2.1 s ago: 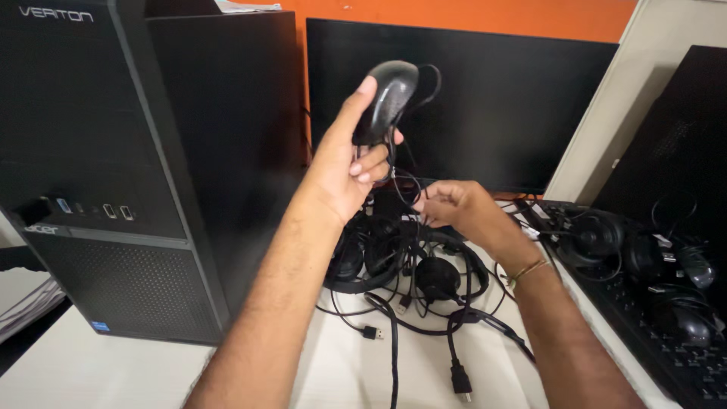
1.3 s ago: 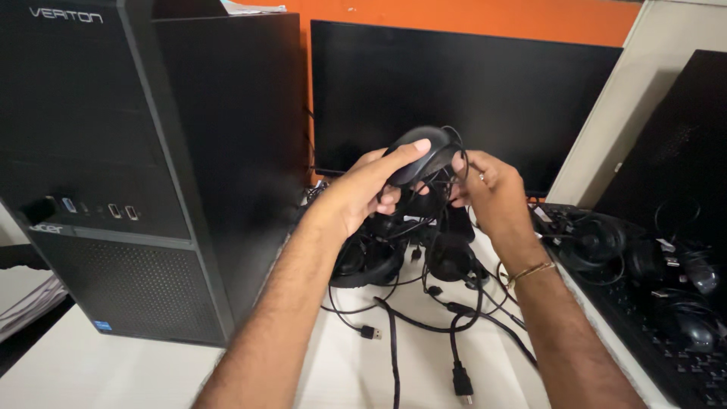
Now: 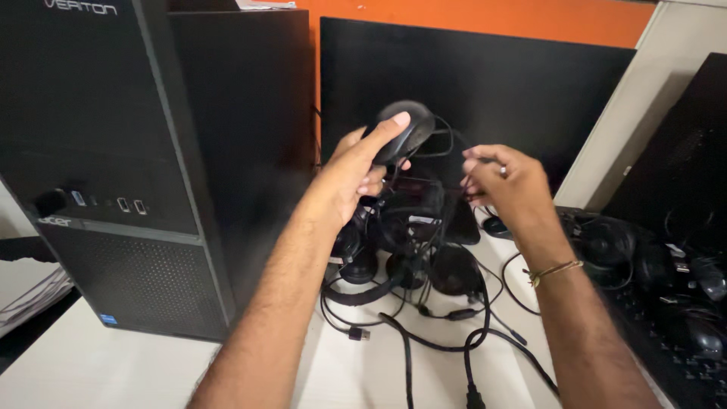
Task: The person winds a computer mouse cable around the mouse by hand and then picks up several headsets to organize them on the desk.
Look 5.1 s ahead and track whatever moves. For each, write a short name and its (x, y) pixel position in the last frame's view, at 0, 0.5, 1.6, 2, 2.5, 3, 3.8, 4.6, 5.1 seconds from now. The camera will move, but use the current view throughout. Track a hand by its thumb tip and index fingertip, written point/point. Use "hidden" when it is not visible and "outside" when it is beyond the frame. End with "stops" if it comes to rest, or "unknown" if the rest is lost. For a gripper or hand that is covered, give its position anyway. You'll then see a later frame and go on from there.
black wired mouse: (401, 131) (403, 134) (398, 167) (378, 147) (358, 113) (403, 192) (365, 153) (399, 137) (421, 139)
black headset with microphone: (449, 261) (458, 280) stops
left hand: (401, 119)/(403, 143) (409, 124)/(406, 143) (412, 162)/(398, 183) (395, 149)/(374, 156) (380, 120)/(352, 106) (419, 198)/(400, 194) (379, 143)/(366, 157) (415, 137)/(401, 139) (431, 146)/(423, 146)
right hand: (469, 164)/(465, 159) (427, 246)/(430, 251) (471, 185)/(471, 194) (463, 231)/(478, 231) (463, 166)/(471, 180) (473, 158)/(469, 154) (528, 128)/(528, 116) (426, 214)/(416, 205) (428, 189)/(437, 167)

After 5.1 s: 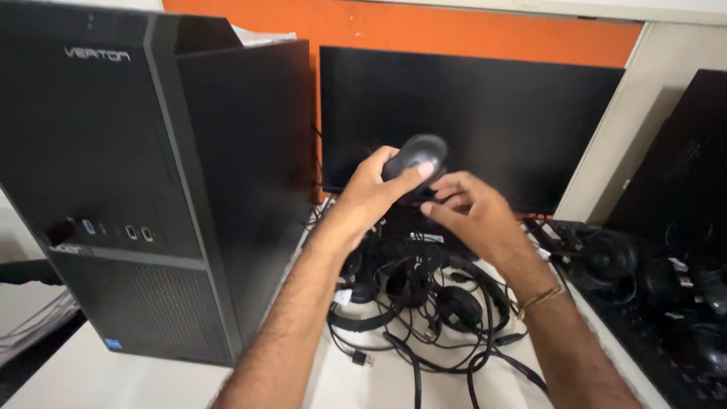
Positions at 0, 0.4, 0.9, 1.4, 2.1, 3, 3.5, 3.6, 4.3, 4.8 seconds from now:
black wired mouse: (416, 161) (399, 133) (374, 169) (368, 155) (400, 146) (437, 205) (426, 199) (420, 192) (431, 188) (393, 164)
left hand: (426, 168)/(418, 168) (375, 123)/(417, 143) (377, 153)/(377, 174) (390, 168)/(357, 155) (397, 140)/(401, 154) (408, 179)/(435, 185) (393, 189)/(408, 187) (385, 185)/(403, 186) (415, 176)/(425, 185) (404, 168)/(386, 155)
right hand: (424, 209)/(433, 187) (391, 231)/(397, 201) (471, 193)/(473, 203) (523, 156)/(526, 174) (392, 222)/(382, 211) (455, 185)/(445, 202) (460, 186)/(453, 219) (470, 172)/(446, 213) (450, 176)/(433, 208) (428, 193)/(431, 214)

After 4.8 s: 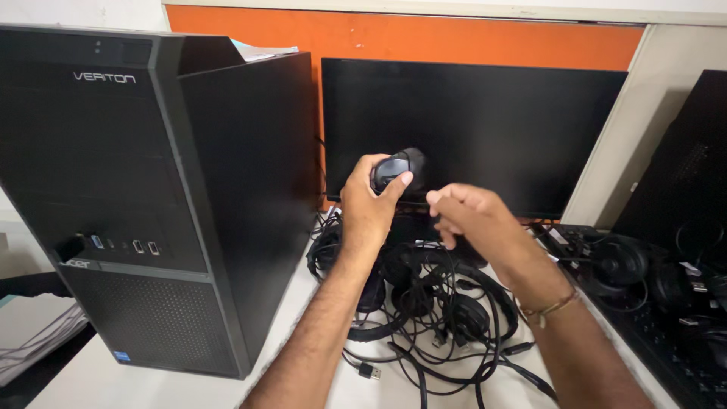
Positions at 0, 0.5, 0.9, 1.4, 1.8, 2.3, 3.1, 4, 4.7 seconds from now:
black wired mouse: (398, 170) (447, 187) (393, 161) (441, 168) (397, 171) (455, 174) (437, 218) (407, 166) (415, 197)
left hand: (409, 175)/(391, 162) (419, 177)/(435, 174) (398, 165)/(389, 152) (407, 157)/(420, 163) (409, 177)/(400, 161) (418, 164)/(434, 167) (417, 204)/(430, 200) (415, 171)/(400, 159) (429, 231)/(407, 181)
right hand: (432, 199)/(436, 220) (461, 191)/(450, 189) (424, 198)/(418, 205) (439, 193)/(438, 204) (439, 214)/(436, 212) (458, 195)/(456, 205) (459, 176)/(454, 191) (436, 206)/(432, 224) (432, 225)/(429, 235)

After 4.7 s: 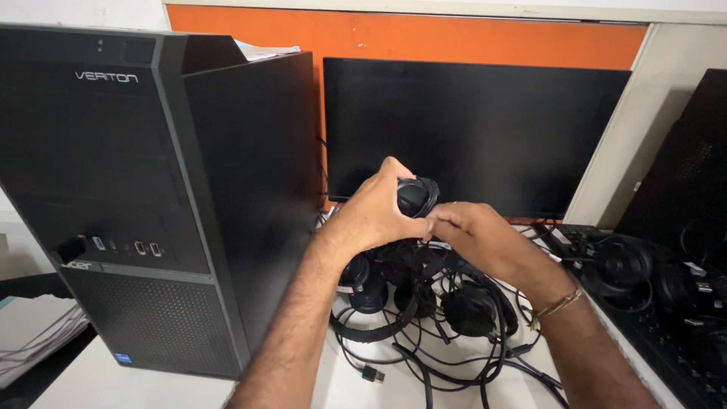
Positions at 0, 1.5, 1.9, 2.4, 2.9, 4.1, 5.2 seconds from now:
black wired mouse: (415, 197) (352, 166) (335, 164) (309, 147) (318, 148) (394, 170) (360, 139)
black headset with microphone: (463, 300) (450, 283) (461, 284) (471, 287) (468, 296) (468, 296) (451, 299)
left hand: (429, 231)/(407, 181) (370, 163)/(354, 143) (349, 157)/(332, 142) (324, 141)/(302, 124) (331, 141)/(311, 126) (381, 158)/(386, 157) (340, 141)/(346, 135)
right hand: (432, 225)/(429, 235) (430, 258)/(417, 224) (452, 248)/(442, 242) (476, 263)/(469, 273) (459, 261)/(444, 210) (452, 202)/(434, 197) (406, 273)/(418, 291)

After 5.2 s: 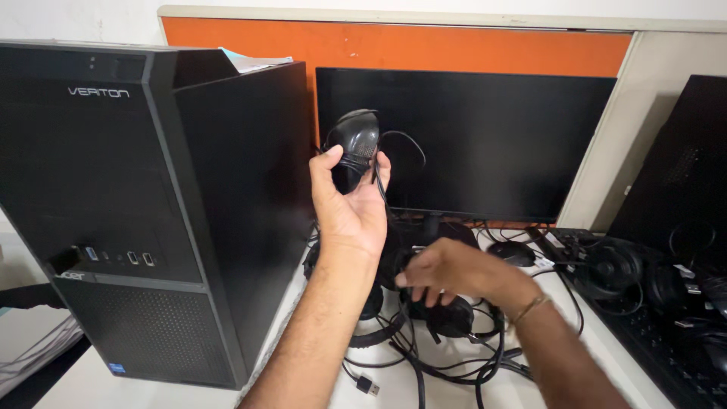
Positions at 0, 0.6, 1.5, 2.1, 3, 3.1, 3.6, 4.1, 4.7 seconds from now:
black wired mouse: (353, 148) (338, 152) (375, 159) (375, 168) (387, 187) (384, 184) (383, 180) (398, 185) (412, 192)
left hand: (334, 150)/(340, 144) (318, 152)/(332, 151) (360, 152)/(357, 144) (365, 161)/(361, 157) (370, 176)/(382, 179) (368, 172)/(380, 178) (361, 170)/(377, 174) (379, 176)/(382, 183) (400, 184)/(397, 178)
right hand: (400, 278)/(413, 295) (411, 257)/(414, 248) (428, 232)/(447, 205) (467, 196)/(458, 199) (419, 250)/(408, 253) (418, 249)/(409, 252) (413, 239)/(399, 267) (419, 240)/(400, 266) (436, 203)/(439, 173)

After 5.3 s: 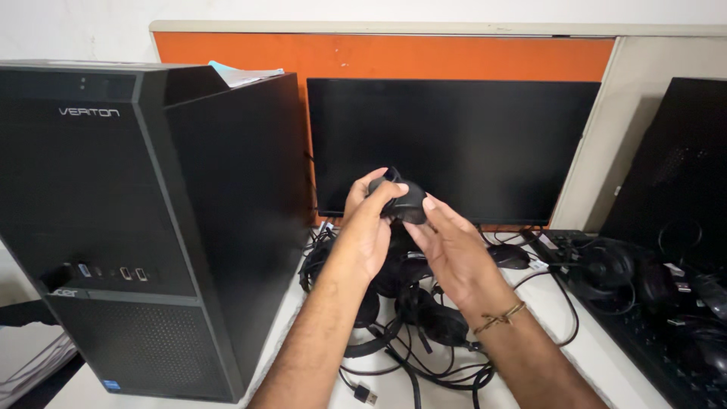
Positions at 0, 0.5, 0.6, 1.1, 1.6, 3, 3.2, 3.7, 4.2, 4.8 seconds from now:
black wired mouse: (400, 198) (402, 198) (400, 203) (394, 208) (376, 192) (418, 208) (419, 209) (396, 203) (353, 179) (329, 176)
left hand: (396, 187)/(386, 168) (417, 193)/(408, 191) (417, 195)/(409, 196) (414, 203)/(410, 211) (395, 186)/(387, 190) (412, 182)/(420, 204) (412, 181)/(424, 198) (383, 181)/(396, 186) (344, 157)/(354, 162) (308, 150)/(324, 159)
right hand: (431, 200)/(413, 194) (431, 207)/(419, 208) (431, 210)/(417, 214) (422, 207)/(395, 216) (407, 222)/(396, 227) (442, 201)/(432, 200) (442, 204)/(428, 205) (401, 232)/(391, 225) (368, 262)/(359, 234) (435, 194)/(437, 218)

